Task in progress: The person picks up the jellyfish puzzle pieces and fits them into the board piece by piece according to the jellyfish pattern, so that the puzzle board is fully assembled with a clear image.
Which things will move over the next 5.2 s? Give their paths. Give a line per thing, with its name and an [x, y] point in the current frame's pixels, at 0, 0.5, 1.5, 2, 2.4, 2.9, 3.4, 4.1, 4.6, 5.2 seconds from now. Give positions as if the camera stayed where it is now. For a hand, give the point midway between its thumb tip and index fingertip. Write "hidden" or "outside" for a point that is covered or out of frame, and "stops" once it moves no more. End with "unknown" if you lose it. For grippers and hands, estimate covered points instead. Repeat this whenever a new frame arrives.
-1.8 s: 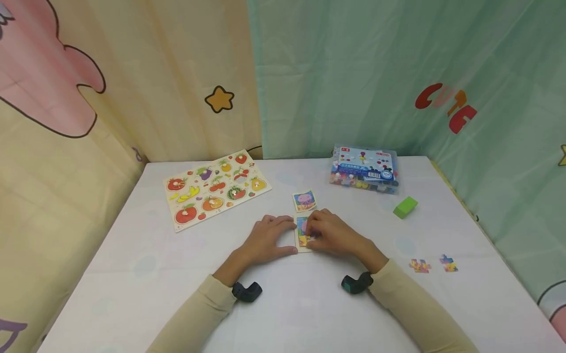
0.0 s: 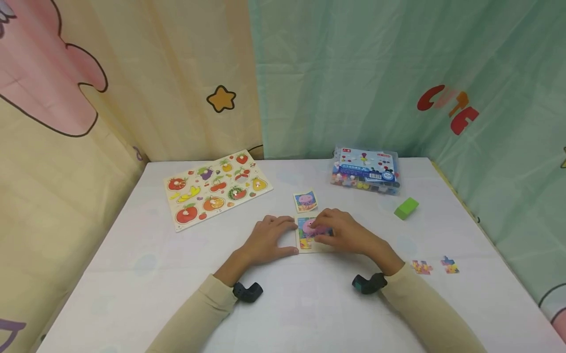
pink and orange jigsaw piece: [422, 267] [422, 267] [412, 257] [379, 236] [326, 233] [314, 241] stops
right hand: [314, 238] [414, 256] [420, 260] [382, 240] [331, 235] [319, 244] stops

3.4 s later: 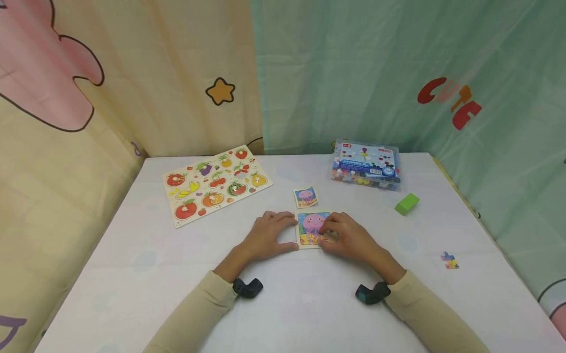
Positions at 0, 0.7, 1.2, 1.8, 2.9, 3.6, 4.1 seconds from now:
blue and yellow jigsaw piece: [450, 261] [450, 261] [450, 261] [450, 261] [450, 261] [446, 258] [383, 238]
right hand: [319, 241] [317, 242] [318, 242] [317, 242] [448, 261] [450, 263] [386, 242]

